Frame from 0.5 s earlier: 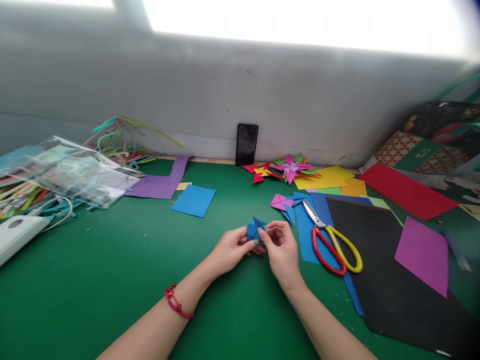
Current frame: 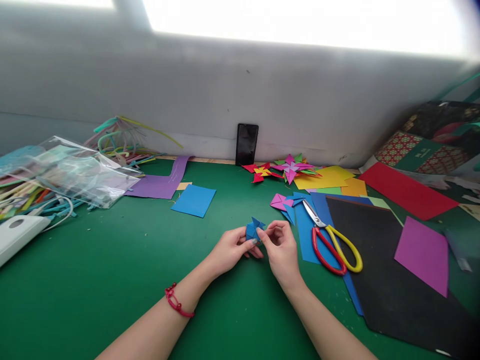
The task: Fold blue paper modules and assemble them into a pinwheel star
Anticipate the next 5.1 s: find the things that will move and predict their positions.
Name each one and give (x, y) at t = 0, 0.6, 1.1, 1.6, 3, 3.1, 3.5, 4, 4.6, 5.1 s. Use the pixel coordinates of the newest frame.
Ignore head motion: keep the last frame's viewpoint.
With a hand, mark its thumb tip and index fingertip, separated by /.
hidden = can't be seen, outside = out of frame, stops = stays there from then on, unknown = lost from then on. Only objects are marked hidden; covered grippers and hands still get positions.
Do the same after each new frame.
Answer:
folded blue paper module: (254, 230) (253, 230) (257, 231) (262, 227) (263, 230) (261, 232) (257, 230) (260, 229) (263, 226) (263, 222)
left hand: (258, 240)/(262, 240) (257, 240)/(262, 242) (264, 248)/(263, 238) (261, 241)/(261, 251) (263, 241)/(265, 250) (263, 242)/(263, 252) (262, 243)/(261, 255) (264, 244)/(263, 256) (262, 240)/(263, 251) (255, 232)/(259, 245)
right hand: (261, 230)/(269, 229) (259, 232)/(257, 249) (262, 230)/(252, 246) (267, 225)/(255, 220) (268, 224)/(254, 230) (265, 224)/(252, 233) (262, 223)/(249, 233) (263, 222)/(251, 231) (266, 221)/(256, 230) (268, 219)/(254, 224)

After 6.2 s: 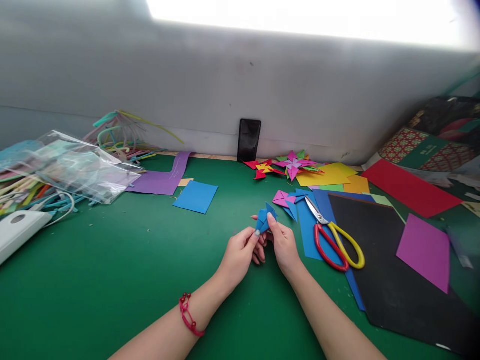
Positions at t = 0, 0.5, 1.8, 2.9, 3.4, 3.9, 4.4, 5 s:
right hand: (271, 216)/(254, 219) (268, 218)/(257, 233) (264, 221)/(255, 238) (258, 226)/(247, 226) (267, 219)/(255, 227) (265, 222)/(254, 227) (264, 222)/(253, 225) (265, 221)/(253, 224)

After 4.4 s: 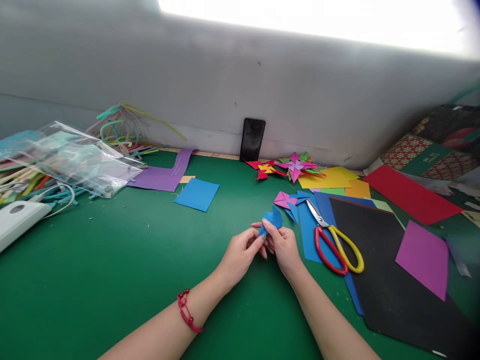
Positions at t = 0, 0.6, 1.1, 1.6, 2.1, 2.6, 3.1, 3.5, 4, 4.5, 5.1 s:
folded blue paper module: (271, 221) (272, 220) (273, 219) (273, 219) (273, 220) (265, 219) (264, 221) (261, 224) (254, 229) stops
left hand: (266, 236)/(268, 248) (265, 234)/(271, 244) (266, 236)/(275, 242) (265, 236)/(274, 242) (264, 235)/(270, 245) (260, 230)/(262, 246) (263, 233)/(263, 249) (254, 227)/(260, 240) (251, 223)/(255, 230) (253, 222)/(254, 235) (253, 225)/(252, 237)
right hand: (266, 222)/(254, 224) (266, 222)/(254, 223) (267, 221)/(254, 223) (267, 220)/(254, 224) (266, 221)/(254, 225) (270, 220)/(266, 247) (269, 221)/(269, 246) (265, 223)/(266, 246) (259, 226)/(263, 246) (261, 225)/(264, 232) (259, 227)/(265, 235)

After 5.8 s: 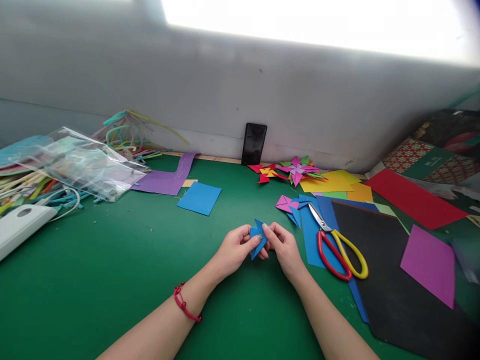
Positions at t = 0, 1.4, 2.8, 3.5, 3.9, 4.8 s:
folded blue paper module: (259, 238) (258, 244) (259, 250) (259, 253) (258, 240) (263, 228)
left hand: (263, 236)/(261, 241) (268, 250)/(266, 258) (267, 257)/(266, 264) (267, 261)/(267, 268) (266, 247)/(270, 253) (262, 234)/(259, 246)
right hand: (265, 228)/(269, 242) (264, 234)/(271, 252) (263, 235)/(264, 260) (261, 236)/(264, 263) (262, 235)/(264, 250) (265, 229)/(266, 239)

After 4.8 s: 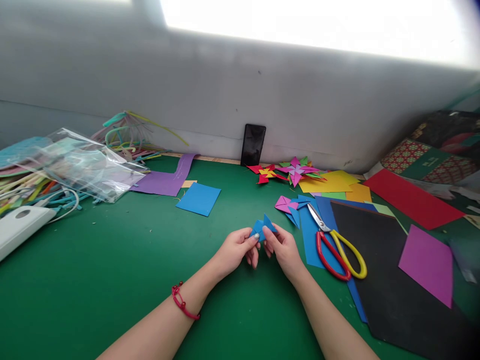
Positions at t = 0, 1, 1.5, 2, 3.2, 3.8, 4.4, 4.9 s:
left hand: (261, 234)/(259, 246) (266, 246)/(265, 261) (263, 238)/(265, 272) (260, 233)/(274, 258) (266, 238)/(264, 250) (263, 236)/(263, 254) (262, 235)/(263, 257) (265, 239)/(268, 262)

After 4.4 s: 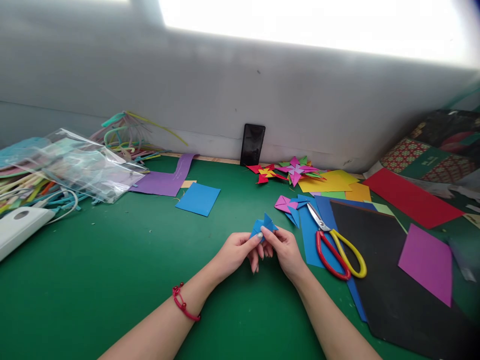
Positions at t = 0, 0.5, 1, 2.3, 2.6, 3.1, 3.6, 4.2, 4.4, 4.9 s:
folded blue paper module: (263, 228) (267, 227) (268, 229) (268, 225) (257, 228) (260, 235) (290, 241) (283, 257) (281, 259) (288, 218)
pink and blue partial pinwheel star: (289, 206) (289, 206) (289, 206) (289, 206) (289, 206) (289, 206) (289, 206) (290, 205) (284, 205) (245, 215)
left hand: (261, 235)/(262, 257) (264, 239)/(268, 262) (266, 240)/(270, 251) (250, 223)/(257, 234) (251, 224)/(256, 239) (260, 233)/(260, 244) (255, 220)/(261, 230) (291, 211)/(291, 194) (291, 212)/(283, 205) (248, 217)/(245, 210)
right hand: (263, 230)/(265, 245) (269, 225)/(271, 244) (270, 226)/(273, 246) (271, 226)/(271, 225) (262, 235)/(258, 225) (268, 227)/(263, 226) (289, 231)/(286, 241) (282, 246)/(278, 250) (280, 251)/(276, 253) (291, 215)/(287, 215)

